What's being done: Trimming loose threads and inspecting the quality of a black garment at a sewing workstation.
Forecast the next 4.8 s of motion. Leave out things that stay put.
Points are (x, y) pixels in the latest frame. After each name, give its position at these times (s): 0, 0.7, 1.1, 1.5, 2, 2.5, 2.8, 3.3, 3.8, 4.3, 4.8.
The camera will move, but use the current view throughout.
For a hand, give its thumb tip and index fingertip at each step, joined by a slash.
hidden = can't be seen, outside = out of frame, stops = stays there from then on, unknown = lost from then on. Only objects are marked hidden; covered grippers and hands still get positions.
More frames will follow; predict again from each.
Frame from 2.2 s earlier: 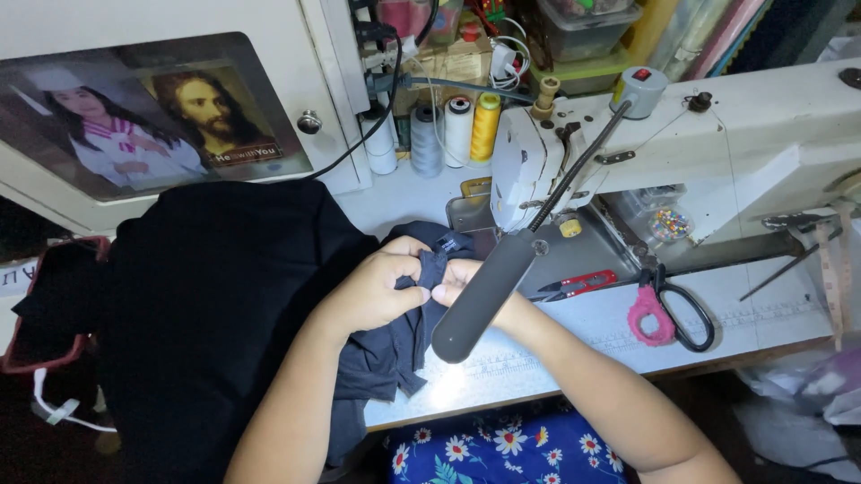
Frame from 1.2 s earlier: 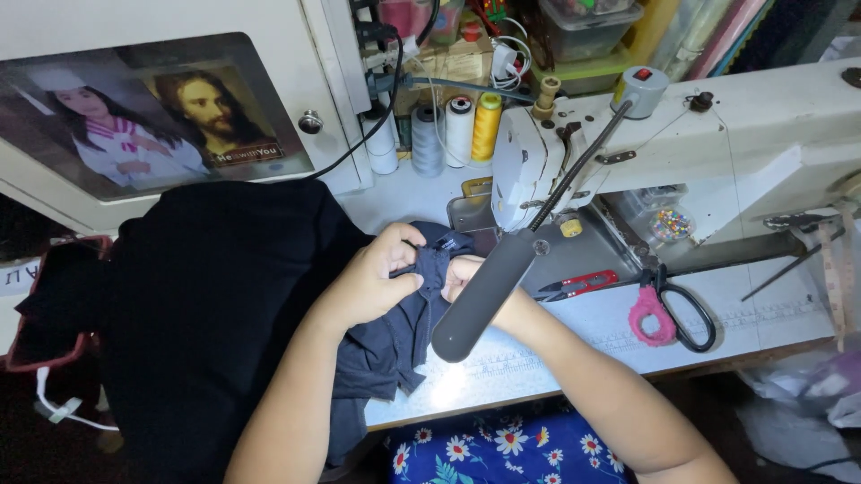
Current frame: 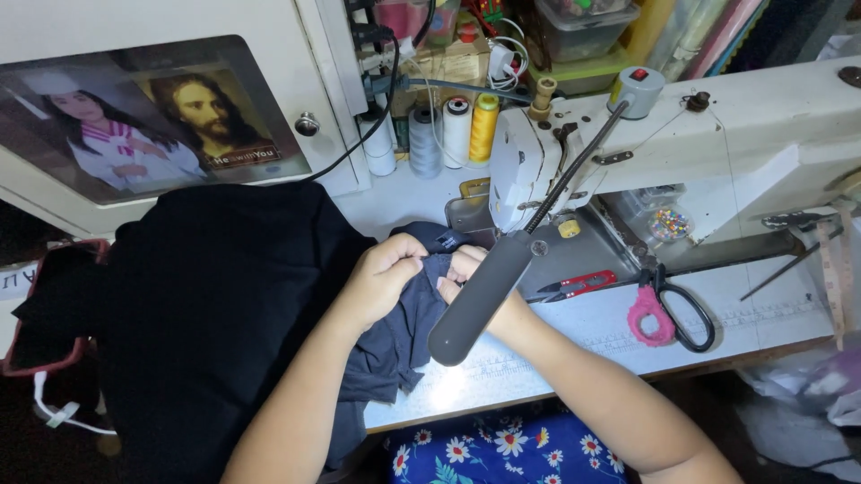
black garment: (396, 332) (396, 340) (396, 341) (395, 342) (398, 338) (390, 347) (397, 353) (399, 362) (391, 362) stops
red thread snips: (576, 285) (576, 285) (576, 285) (576, 285) (576, 285) (576, 285) (576, 285) (576, 285) (576, 285) (572, 284) (495, 327)
left hand: (419, 259)/(425, 264) (429, 271)/(431, 259) (428, 273)/(432, 261) (430, 272)/(439, 261) (426, 274)/(435, 266) (427, 278)/(439, 268) (435, 290)/(445, 291) (460, 316)/(463, 315) (462, 321)/(477, 307) (453, 312)/(472, 251) (445, 310)/(468, 243)
right hand: (438, 280)/(457, 283) (443, 265)/(452, 257) (439, 270)/(445, 262) (440, 265)/(445, 263) (475, 245)/(473, 251) (493, 275)/(484, 283) (496, 291)/(490, 303) (525, 274)/(525, 283) (501, 277)/(494, 273) (577, 287)/(575, 277) (481, 333)/(475, 326)

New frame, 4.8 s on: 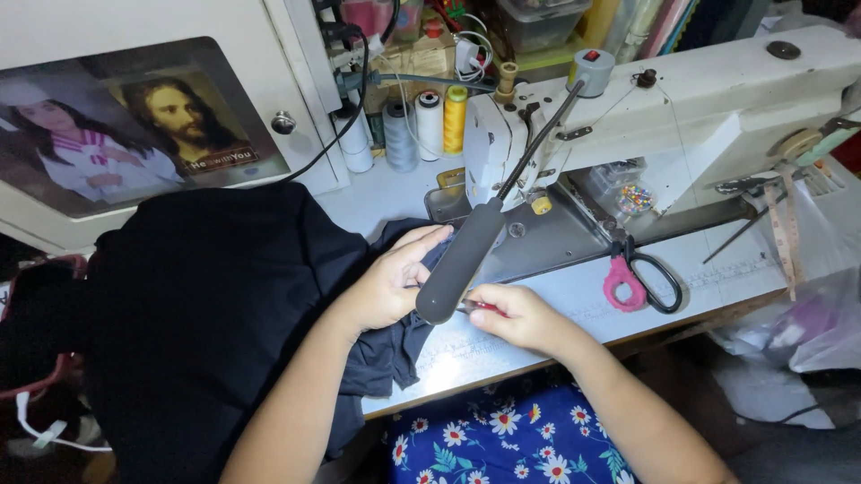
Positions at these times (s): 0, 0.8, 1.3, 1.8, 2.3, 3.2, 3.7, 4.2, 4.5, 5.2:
black garment: (386, 342) (386, 341) (389, 341) (412, 317) (403, 291) (361, 350) (370, 325) (374, 332) stops
red thread snips: (482, 307) (519, 272) (543, 269) stops
left hand: (433, 294)/(450, 229) (432, 295)/(454, 232) (444, 299)/(462, 254) (409, 305)/(440, 260) (390, 302)/(410, 281) (412, 275)/(418, 268) (401, 257)/(406, 233) (407, 266)/(413, 244) (405, 266)/(414, 248) (408, 261)/(410, 262)
right hand: (469, 314)/(463, 309) (510, 285)/(518, 270) (469, 245)/(470, 249) (743, 233)/(736, 235) outside outside (423, 275)/(420, 248) (435, 268)/(433, 257) (433, 260)/(427, 252) (436, 261)/(431, 259)

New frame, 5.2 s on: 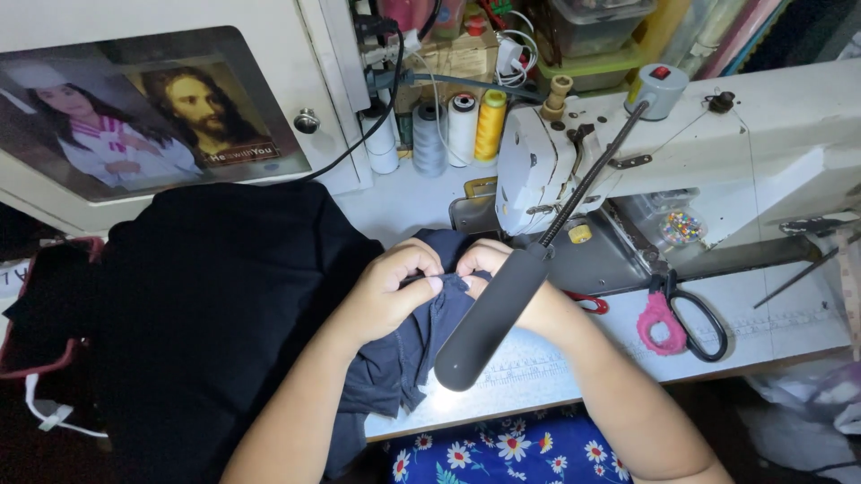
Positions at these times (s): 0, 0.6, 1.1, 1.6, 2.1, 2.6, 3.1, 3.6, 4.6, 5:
left hand: (434, 280)/(436, 282) (442, 285)/(440, 278) (432, 284)/(443, 267) (432, 281)/(442, 260) (434, 288)/(442, 266) (435, 288)/(451, 274) (433, 288)/(443, 276) (434, 284)/(446, 268) stops
right hand: (463, 279)/(457, 276) (462, 279)/(459, 275) (457, 282)/(459, 278) (452, 286)/(461, 279) (447, 287)/(461, 285) (451, 289)/(462, 292) (446, 286)/(459, 291) (447, 302)/(447, 272) (451, 280)/(452, 264) (452, 280)/(449, 262)

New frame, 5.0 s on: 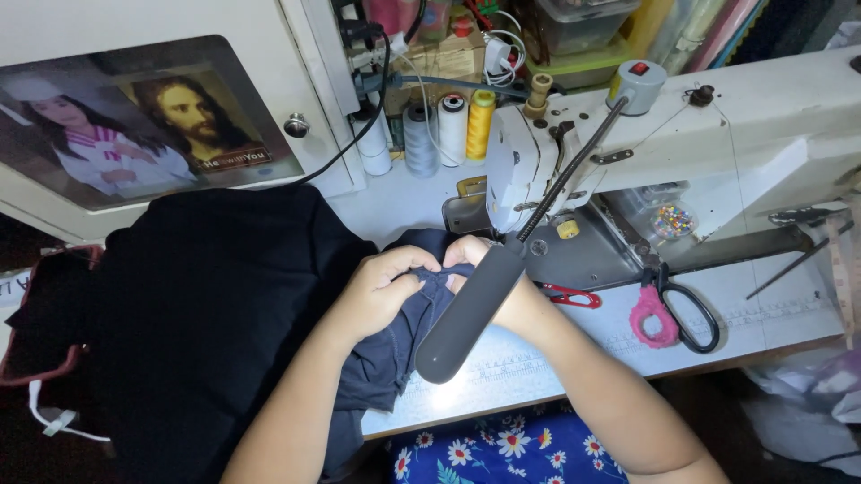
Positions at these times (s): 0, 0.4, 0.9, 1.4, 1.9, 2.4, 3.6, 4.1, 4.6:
black garment: (387, 344) (389, 333) (386, 345) (392, 360) (421, 366) (402, 321) (414, 327) (404, 319) (402, 312)
large scissors with pink and black handles: (652, 276) (652, 276) (665, 297) (688, 339) (649, 410) (672, 414) (623, 418) (579, 420) (566, 440)
left hand: (419, 276)/(440, 267) (422, 283)/(447, 279) (428, 303)/(457, 292) (441, 326)/(472, 318) (517, 317)/(518, 370) (553, 354)/(531, 412) (571, 372)/(544, 426) (446, 424)/(446, 349) (438, 357)/(440, 350)
right hand: (447, 279)/(444, 262) (560, 300)/(558, 287) (694, 361)/(695, 328) (689, 397)/(726, 396) outside/(742, 461) outside/(804, 465) (688, 466)/(687, 431) (652, 462)/(634, 444) (651, 483)/(622, 464)

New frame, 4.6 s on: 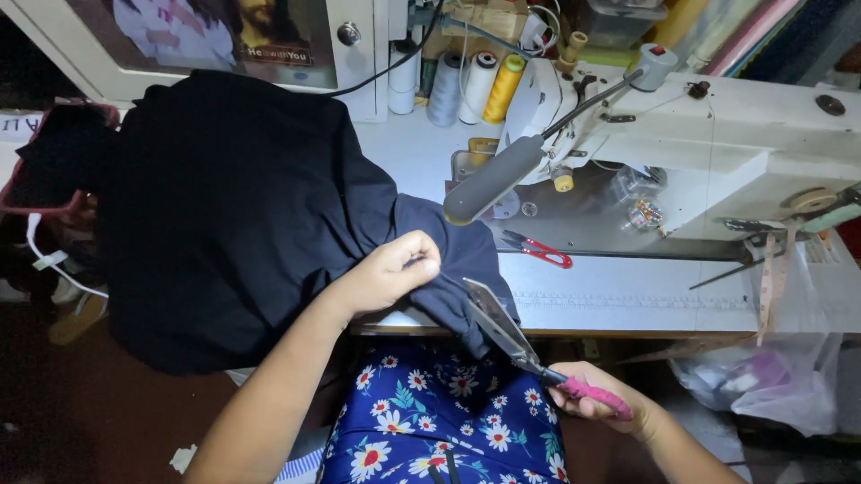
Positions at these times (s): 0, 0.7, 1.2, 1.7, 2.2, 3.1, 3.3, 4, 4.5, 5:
large scissors with pink and black handles: (526, 359) (513, 359) (507, 365) (507, 369) (495, 364) (488, 365) (490, 363) (494, 364) (487, 354) (485, 355)
left hand: (434, 270)/(435, 267) (437, 296)/(451, 260) (438, 298)/(450, 263) (438, 297)/(457, 262) (435, 309)/(459, 271) (428, 305)/(450, 262) (425, 307)/(452, 263) (430, 310)/(449, 257) stops
right hand: (586, 405)/(562, 401) (559, 417)/(542, 404) (541, 425)/(555, 419) (557, 428)/(553, 418) (542, 429)/(542, 416) (538, 427)/(526, 414) (538, 421)/(528, 409) (531, 420)/(536, 416) (522, 411)/(533, 400) (519, 412)/(529, 403)

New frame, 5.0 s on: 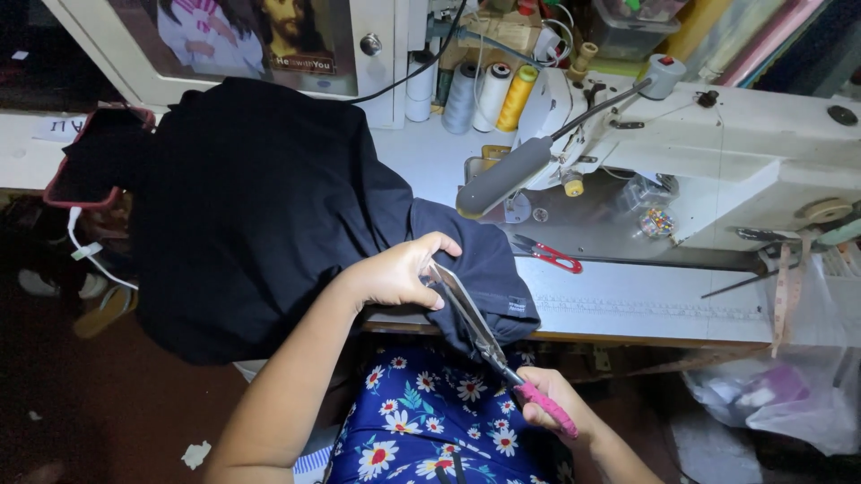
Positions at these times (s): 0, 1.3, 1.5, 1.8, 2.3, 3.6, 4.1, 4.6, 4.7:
black garment: (413, 230) (450, 261) (429, 245) (425, 242) (403, 236) (412, 253) (414, 246) (416, 257) (416, 256)
large scissors with pink and black handles: (492, 354) (636, 260) stops
left hand: (440, 310)/(460, 260) (455, 330)/(455, 283) (431, 259)/(421, 219) (426, 240)/(411, 211) (447, 195)/(445, 191) (441, 206)/(452, 188) (439, 187)/(452, 187) (451, 200)/(452, 191) (453, 200)/(454, 193)
right hand: (525, 410)/(535, 404) (641, 310)/(658, 291) (571, 306)/(573, 276) (467, 271)/(472, 243) (472, 216)/(473, 190) (477, 213)/(465, 200) (455, 227)/(469, 195) (470, 212)/(465, 203) (465, 216)/(464, 205)

